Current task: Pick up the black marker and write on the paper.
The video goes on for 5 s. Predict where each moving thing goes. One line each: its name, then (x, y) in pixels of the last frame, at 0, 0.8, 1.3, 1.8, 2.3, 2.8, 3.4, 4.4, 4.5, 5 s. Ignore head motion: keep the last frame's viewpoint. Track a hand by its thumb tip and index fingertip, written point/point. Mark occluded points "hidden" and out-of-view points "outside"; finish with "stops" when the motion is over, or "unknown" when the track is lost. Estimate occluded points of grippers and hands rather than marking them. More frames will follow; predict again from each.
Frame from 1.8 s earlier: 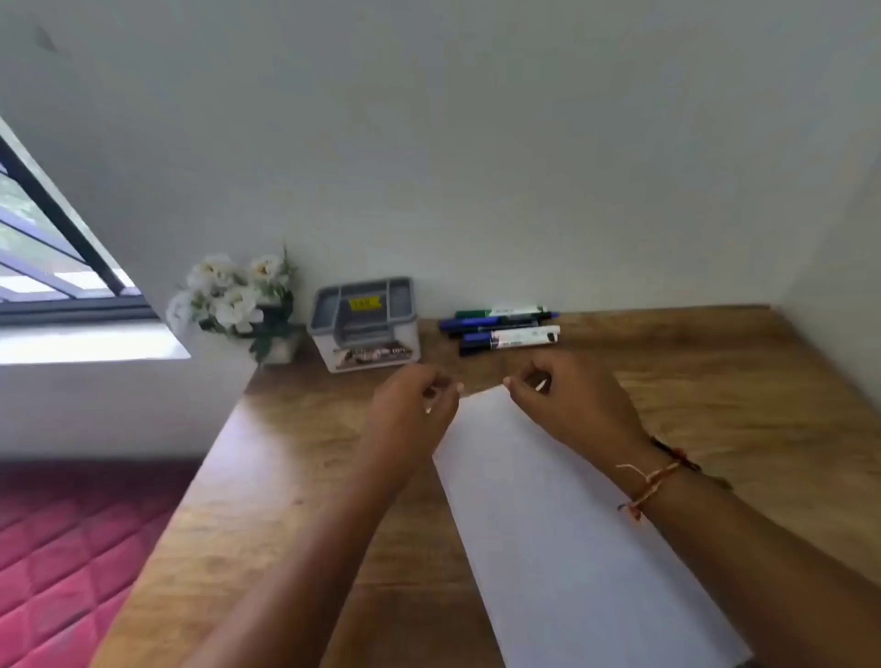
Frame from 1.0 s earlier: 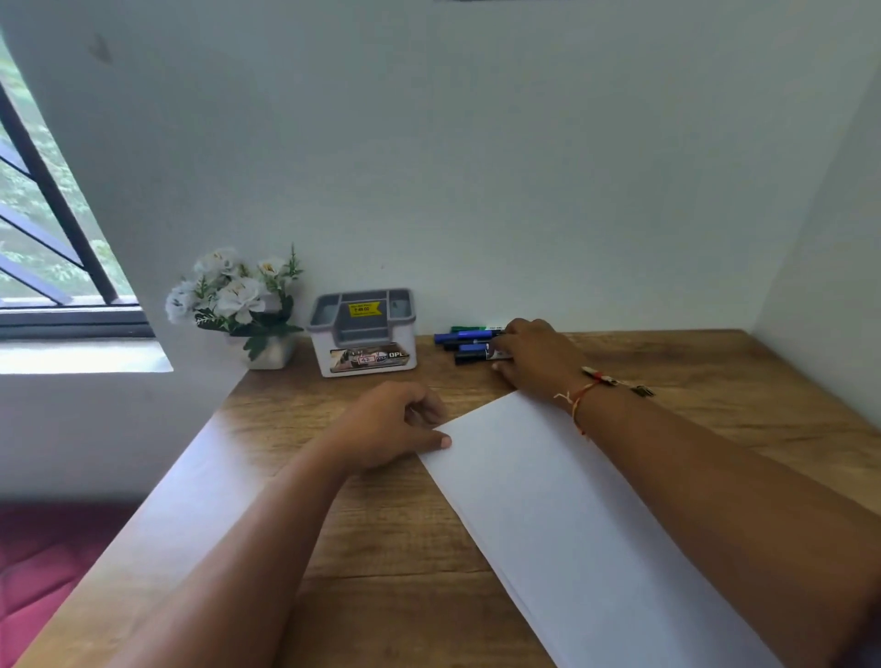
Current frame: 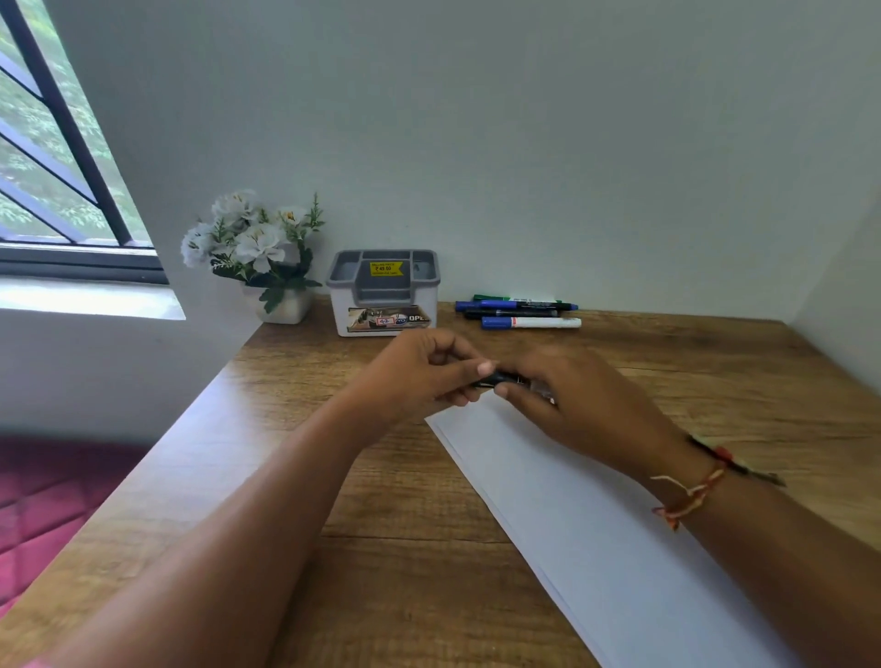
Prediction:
white paper sheets: (599, 516) (599, 516) (599, 516) (599, 516) (593, 519) (577, 547) stops
black marker with white barrel: (530, 386) (536, 382) (536, 371) (530, 421) (523, 453) (543, 374) (495, 417) (486, 391) (490, 394) (473, 404)
black marker cap: (493, 377) (460, 362) (442, 354) (420, 385) (397, 396) (398, 402) (401, 394) hidden hidden (385, 389)
left hand: (489, 373)/(484, 373) (493, 365)/(487, 366) (435, 358)/(450, 349) (437, 405)/(452, 407) (413, 432)/(432, 429) (422, 444)/(452, 422) (423, 440)/(454, 421) (415, 420)/(435, 409) stops
right hand: (497, 382)/(489, 378) (496, 368)/(481, 372) (538, 361)/(516, 362) (494, 408)/(487, 408) (488, 504)/(476, 450) (497, 361)/(470, 387) (458, 426)/(449, 439) (447, 404)/(444, 407) (450, 407)/(446, 409) (439, 426)/(438, 415)

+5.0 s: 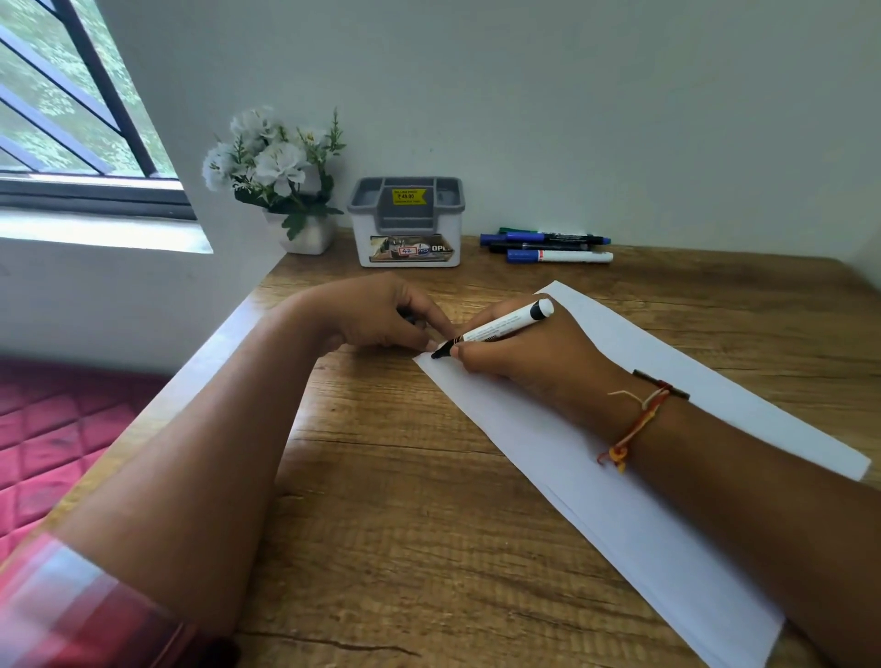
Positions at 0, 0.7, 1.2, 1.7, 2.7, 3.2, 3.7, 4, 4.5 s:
black marker with white barrel: (496, 328) (502, 324) (505, 323) (507, 324) (510, 323) (515, 320) stops
right hand: (461, 348)/(460, 339) (466, 342)/(469, 340) (468, 341)/(472, 339) (472, 341)/(475, 339) (478, 335)/(482, 336) (479, 333)/(482, 332) stops

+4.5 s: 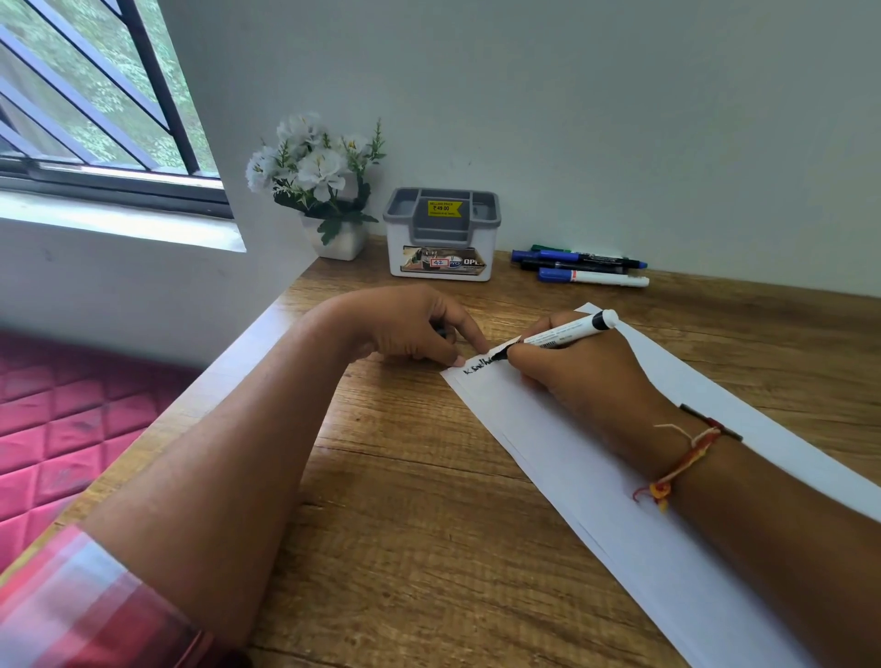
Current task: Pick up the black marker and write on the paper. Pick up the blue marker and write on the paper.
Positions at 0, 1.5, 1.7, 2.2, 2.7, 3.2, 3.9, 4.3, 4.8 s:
white paper sheets: (625, 486) (625, 486) (625, 486) (625, 486) (625, 486) (625, 486) (625, 486) (627, 510) (612, 467)
black marker with white barrel: (553, 337) (564, 316) (555, 317) (562, 311) (420, 188) (411, 214) (433, 227) (426, 223) (426, 223)
black marker cap: (440, 328) (474, 313) (489, 317) (502, 311) (380, 196) (384, 194) (408, 201) stops
left hand: (461, 361)/(488, 351) (477, 340)/(494, 302) (486, 342)/(502, 303) (498, 330)/(512, 310) (396, 203)/(390, 178) (394, 196)/(377, 179) (446, 235)/(440, 216) (493, 341)/(501, 334) (481, 345)/(483, 316)
right hand: (515, 351)/(519, 352) (552, 298)/(531, 303) (546, 301)/(529, 307) (557, 291)/(536, 305) (554, 285)/(530, 303) (544, 295)/(524, 304) (508, 324)/(502, 317) (523, 309)/(514, 310) (521, 302)/(517, 300)

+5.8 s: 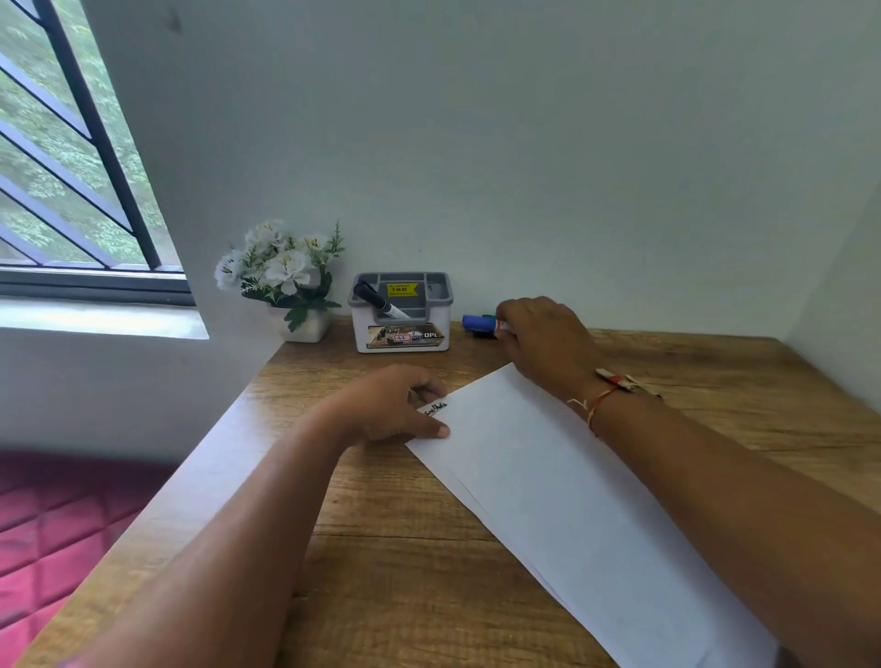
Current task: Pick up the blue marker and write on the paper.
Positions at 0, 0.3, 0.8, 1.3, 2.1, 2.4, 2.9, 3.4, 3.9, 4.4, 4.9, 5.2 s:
blue marker with white barrel: (505, 326) (485, 404) (510, 367) (521, 375) (529, 376) (502, 391) (502, 398) (489, 389) (484, 394) (487, 392) stops
blue marker cap: (479, 324) (462, 352) (458, 383) (467, 384) (405, 369) (406, 387) stops
left hand: (448, 430)/(450, 392) (441, 446)/(448, 399) (460, 402)/(464, 373) (467, 401)/(477, 375) (413, 376)/(422, 379) (419, 395)/(433, 406) (421, 396)/(440, 402) (431, 404)/(444, 401) stops
right hand: (503, 326)/(499, 321) (485, 374)/(457, 372) (486, 355)/(456, 366) (481, 362)/(472, 377) (476, 373)/(469, 375) (460, 391)/(452, 397) (460, 394)/(453, 401) (456, 399)/(455, 403) (455, 408)/(459, 411) (458, 404)/(458, 406) stops

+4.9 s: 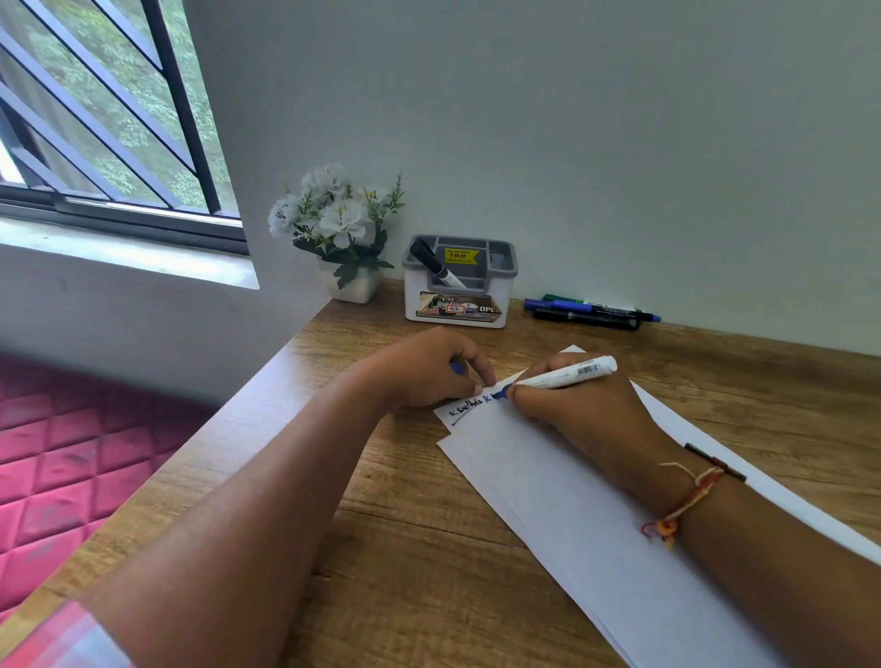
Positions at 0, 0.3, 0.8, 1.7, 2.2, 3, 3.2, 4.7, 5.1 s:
blue marker with white barrel: (556, 379) (555, 380) (557, 376) (559, 376) (568, 372) (568, 373) (562, 379) (582, 350) (566, 350)
blue marker cap: (457, 366) (457, 366) (459, 366) (459, 366) (458, 366) (458, 365) (459, 365) (494, 335) (508, 345)
left hand: (481, 388)/(498, 381) (482, 388)/(498, 381) (481, 388)/(498, 381) (482, 389)/(499, 383) (479, 390)/(500, 382) (480, 389)/(498, 381) (481, 389)/(499, 381) (493, 347)/(511, 338) (498, 355)/(518, 347)
right hand: (514, 391)/(513, 392) (515, 387)/(516, 391) (519, 382)/(521, 384) (520, 383)/(523, 386) (524, 382)/(532, 386) (523, 382)/(530, 383) (518, 390)/(522, 393) (569, 333)/(541, 337) (558, 334)/(540, 343)

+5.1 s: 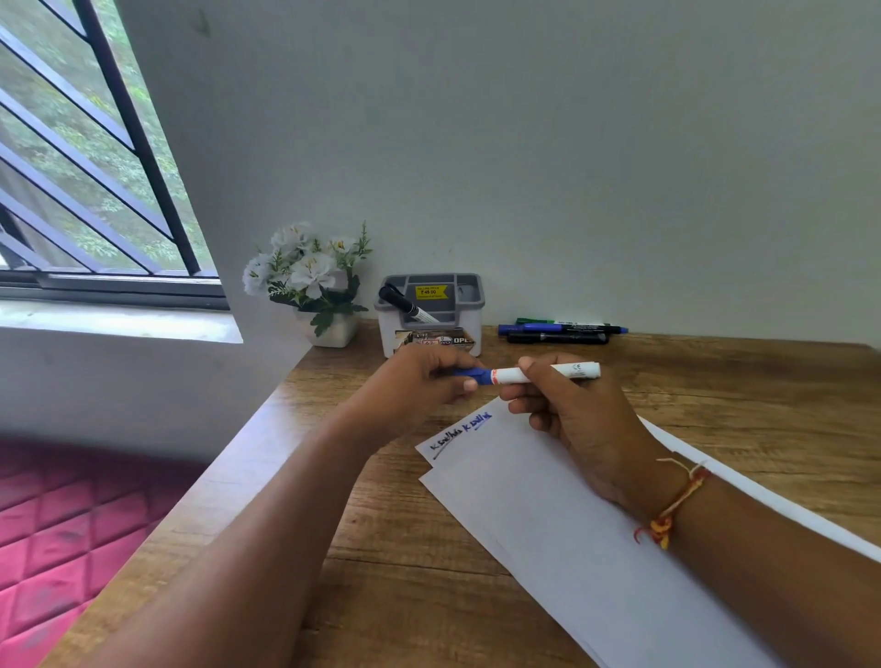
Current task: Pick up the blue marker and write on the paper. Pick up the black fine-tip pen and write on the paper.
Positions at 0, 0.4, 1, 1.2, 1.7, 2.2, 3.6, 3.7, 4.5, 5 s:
blue marker with white barrel: (530, 375) (533, 368) (404, 296) (411, 294) (438, 293) stops
blue marker cap: (474, 376) (477, 368) (381, 279) (398, 285) (436, 278) stops
black fine-tip pen with blue end: (563, 329) (563, 329) (563, 329) (563, 329) (563, 329) (563, 329) (535, 359) (542, 378) (562, 389) (580, 377)
slim blue pen cap: (515, 329) (515, 329) (515, 329) (515, 329) (515, 329) (515, 329) (475, 368) (484, 388) (504, 392) (440, 384)
left hand: (470, 385)/(488, 375) (478, 372)/(493, 358) (389, 290)/(374, 283) (405, 294)/(396, 290) (420, 307)/(425, 271) (517, 359)/(526, 337) (488, 388)/(488, 370) (495, 406)/(490, 382) (489, 395)/(508, 382) (451, 391)/(458, 374)
right hand: (523, 359)/(509, 368) (530, 348)/(510, 358) (517, 359)/(499, 377) (517, 361)/(499, 379) (512, 363)/(496, 376) (523, 373)/(508, 386) (515, 355)/(502, 388) (515, 360)/(497, 382) (512, 375)/(492, 387) (528, 359)/(512, 356)

